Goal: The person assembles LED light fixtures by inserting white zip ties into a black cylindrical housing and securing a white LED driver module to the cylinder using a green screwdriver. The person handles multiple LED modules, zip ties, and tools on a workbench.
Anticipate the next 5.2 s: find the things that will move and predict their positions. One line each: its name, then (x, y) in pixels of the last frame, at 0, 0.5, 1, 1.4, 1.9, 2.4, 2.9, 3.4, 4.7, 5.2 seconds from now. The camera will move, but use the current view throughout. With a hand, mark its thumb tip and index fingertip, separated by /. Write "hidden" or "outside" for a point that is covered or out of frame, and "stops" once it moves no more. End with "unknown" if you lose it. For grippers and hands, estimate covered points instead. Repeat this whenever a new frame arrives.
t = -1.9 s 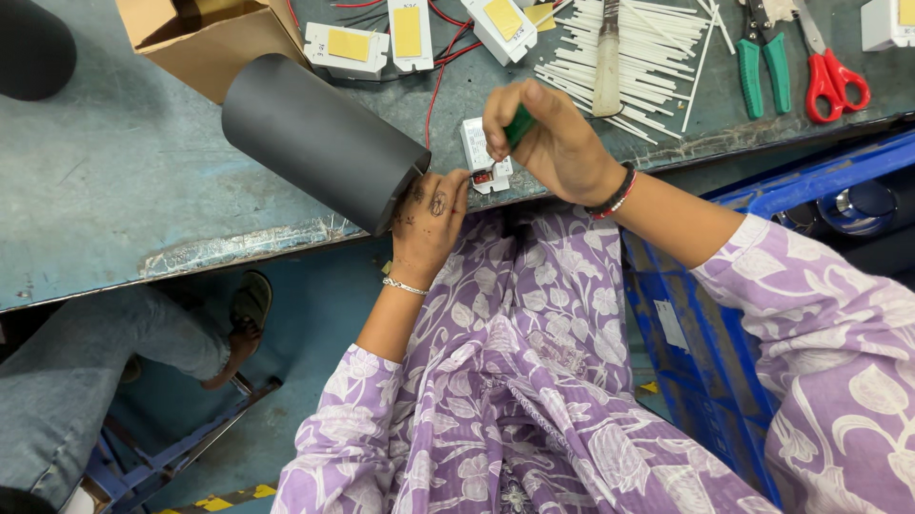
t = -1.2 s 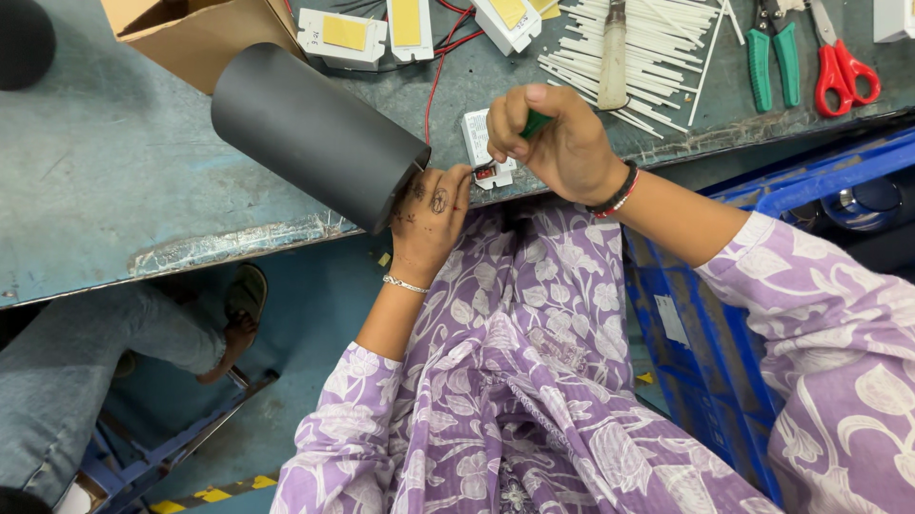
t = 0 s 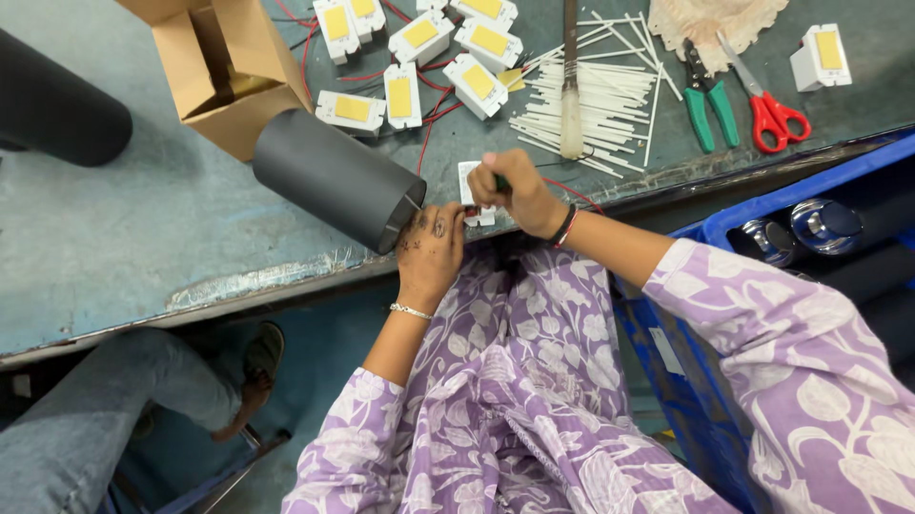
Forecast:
white LED driver module with wires: (476, 191) (463, 194) (463, 194) (452, 190) (455, 190) (456, 190) (456, 191) (452, 186) (453, 189) (462, 194)
left hand: (462, 215)/(458, 211) (454, 262)/(452, 249) (451, 247)/(456, 229) (457, 237)/(456, 221) (449, 231)/(446, 221) (455, 227)/(451, 221) (455, 227)/(450, 222) (452, 226)/(449, 223) (453, 224)/(452, 221) (459, 225)/(459, 219)
right hand: (491, 155)/(507, 190) (491, 158)/(506, 191) (480, 168)/(499, 195) (482, 166)/(499, 194) (483, 163)/(503, 192) (488, 160)/(504, 189) (496, 156)/(509, 187) (492, 166)/(506, 196) stops

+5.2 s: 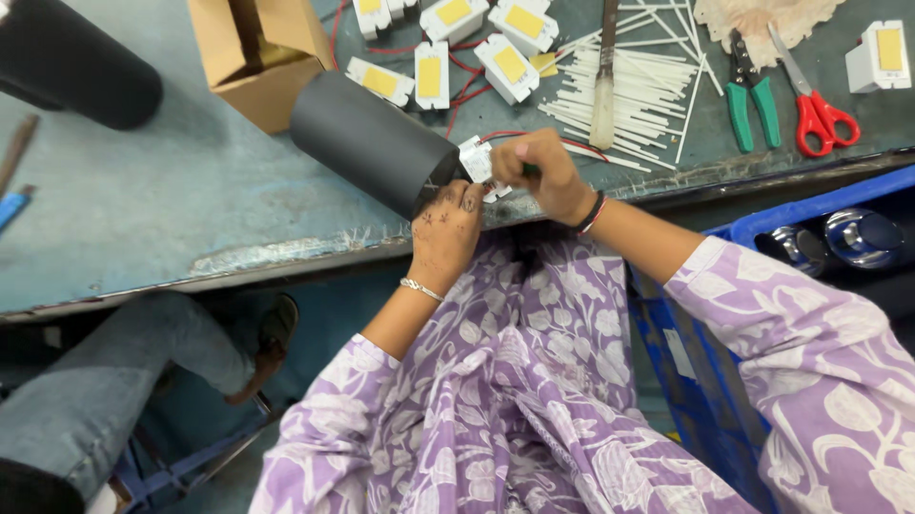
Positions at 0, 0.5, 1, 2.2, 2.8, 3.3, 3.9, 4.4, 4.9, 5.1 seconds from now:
white LED driver module with wires: (483, 167) (482, 168) (483, 180) (471, 243) (471, 248) (470, 253) (476, 253) (484, 248) (501, 240) (504, 231)
green screwdriver: (529, 170) (533, 127) (536, 91) stops
yellow adhesive backing strip: hidden hidden hidden (458, 242) (457, 249) (422, 251) hidden hidden hidden hidden
left hand: (477, 200)/(477, 193) (463, 226)/(464, 206) (470, 246)/(463, 219) (461, 263)/(456, 249) (463, 263)/(454, 268) (408, 250)/(401, 252) (242, 30)/(234, 32) (290, 139)/(238, 58) (169, 232)/(55, 199) (80, 284)/outside
right hand: (521, 143)/(535, 172) (534, 136)/(516, 111) (489, 210)/(466, 175) (468, 214)/(460, 228) (465, 225)/(463, 238) (470, 214)/(456, 239) (472, 213)/(459, 237) (483, 195)/(463, 239) (507, 172)/(474, 232) (505, 164)/(477, 225)

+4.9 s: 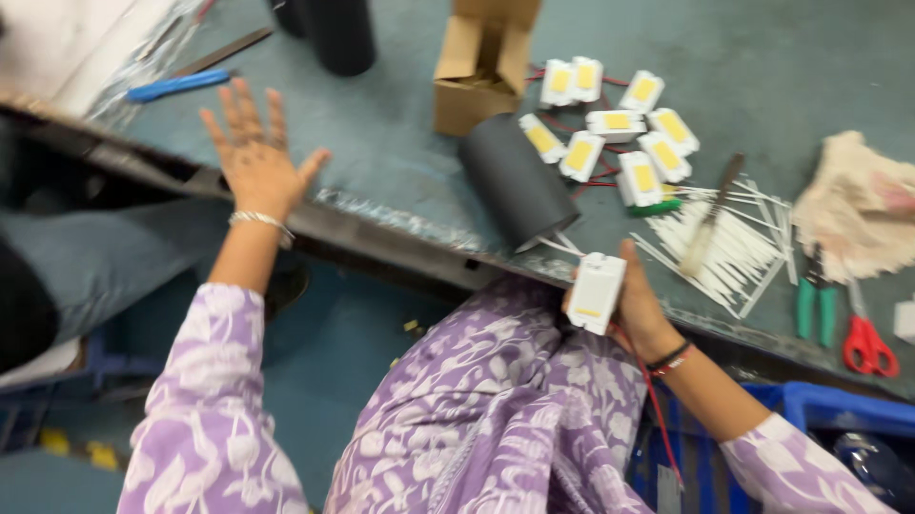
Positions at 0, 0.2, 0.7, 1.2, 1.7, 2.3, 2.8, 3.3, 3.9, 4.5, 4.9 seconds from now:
left hand: (330, 156)/(275, 90) (240, 159)/(155, 108) (222, 159)/(154, 112) (227, 159)/(156, 112) (225, 157)/(147, 116) (224, 161)/(145, 118) (223, 159)/(152, 118) (222, 161)/(152, 118) (223, 164)/(152, 125) (227, 164)/(158, 128) (225, 156)/(151, 116)

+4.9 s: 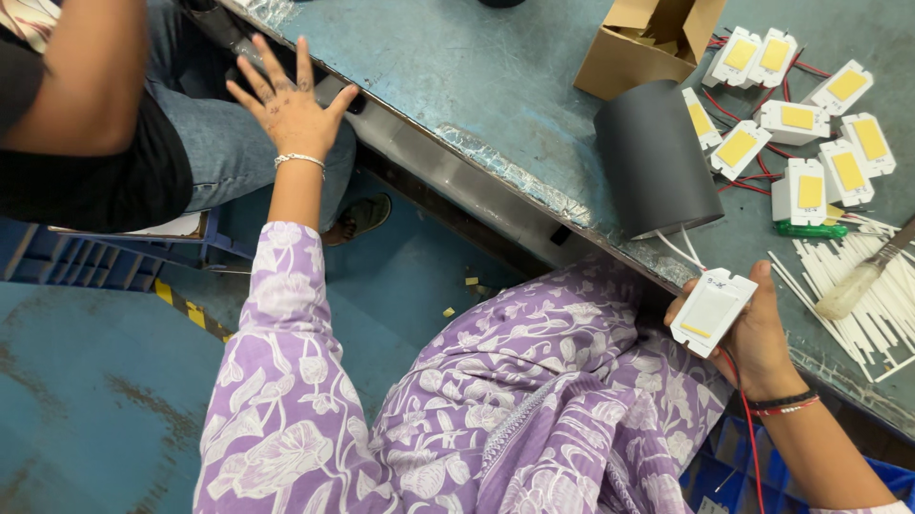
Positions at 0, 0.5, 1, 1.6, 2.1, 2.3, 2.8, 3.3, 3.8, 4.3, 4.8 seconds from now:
black cylindrical housing: (658, 160) (658, 160) (658, 160) (677, 131) (742, 238) (761, 216) (744, 217) (745, 216) (722, 215) (768, 216) (734, 215)
white LED driver module with wires: (712, 311) (717, 305) (710, 302) (709, 274) (780, 249) (798, 248) (767, 213) (740, 214) (726, 219) (745, 215) (721, 215)
left hand: (356, 85)/(301, 32) (381, 72)/outside (432, 112)/(414, 33) (658, 217)/(696, 150) (700, 187)/(742, 164) (708, 176)/(742, 156) (695, 186)/(744, 157) (702, 177)/(797, 142) (711, 185)/(784, 175) (723, 235)/(771, 187) (670, 247)/(685, 201)
right hand: (775, 258)/(688, 290) (781, 258)/(693, 286) (771, 251)/(685, 280) (732, 268)/(700, 236) (767, 290)/(801, 253) (766, 277)/(809, 259) (738, 237)/(770, 214) (726, 240)/(754, 216) (708, 234)/(733, 217) (722, 261)/(745, 237) (703, 277)/(725, 248)

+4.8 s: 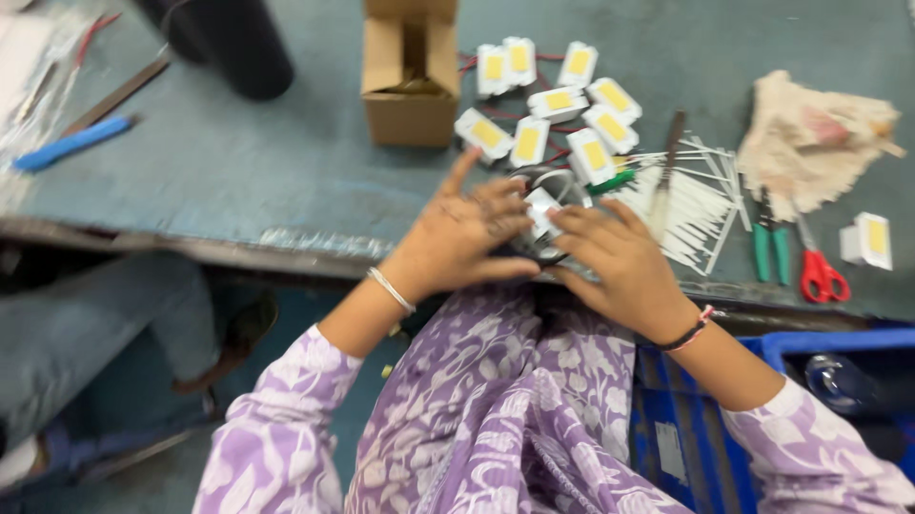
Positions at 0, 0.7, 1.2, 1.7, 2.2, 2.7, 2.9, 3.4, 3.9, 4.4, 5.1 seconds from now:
black cylindrical housing: (540, 221) (543, 206) (538, 212) (535, 210) (538, 214) (539, 211) (539, 210) (542, 207) (527, 206) (522, 209) (532, 224)
white LED driver module with wires: (543, 214) (543, 197) (539, 205) (536, 203) (541, 207) (543, 204) (543, 202) (544, 199) (527, 198) (530, 211) (551, 217)
left hand: (518, 259)/(512, 213) (115, 293)/(140, 280) (18, 281)/(62, 241) (167, 232)/(162, 239) (129, 258)/(122, 208) (87, 214)/outside (84, 215)/outside (114, 188)/(66, 184) (424, 221)/(416, 150) (541, 251)/(524, 185) (553, 270)/(541, 202)
right hand: (556, 272)/(559, 241) (557, 255)/(567, 227) (556, 257)/(564, 230) (556, 256)/(563, 226) (558, 262)/(564, 232) (560, 260)/(565, 228) (560, 258)/(565, 226) (563, 254)/(567, 222) (552, 256)/(554, 225) (547, 251)/(544, 228) (562, 248)/(570, 210)

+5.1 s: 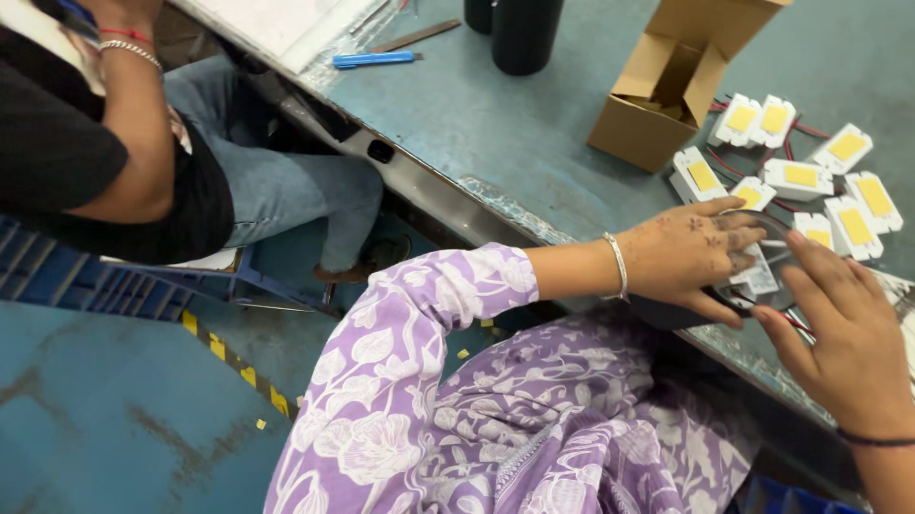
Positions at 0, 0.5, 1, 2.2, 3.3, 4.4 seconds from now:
black cylindrical housing: (715, 271) (724, 269) (733, 258) (745, 242) stops
white LED driver module with wires: (753, 271) (757, 272) (766, 263) (753, 239) (760, 235) (769, 231)
left hand: (730, 324)/(745, 253) (719, 315)/(756, 259) (737, 325)/(774, 255) (726, 292)/(765, 189) (735, 285)/(795, 215) (736, 294)/(730, 176)
right hand: (754, 306)/(783, 272) (754, 313)/(791, 286) (758, 308)/(779, 284) (736, 292)/(756, 279) outside (800, 286)/(791, 232)

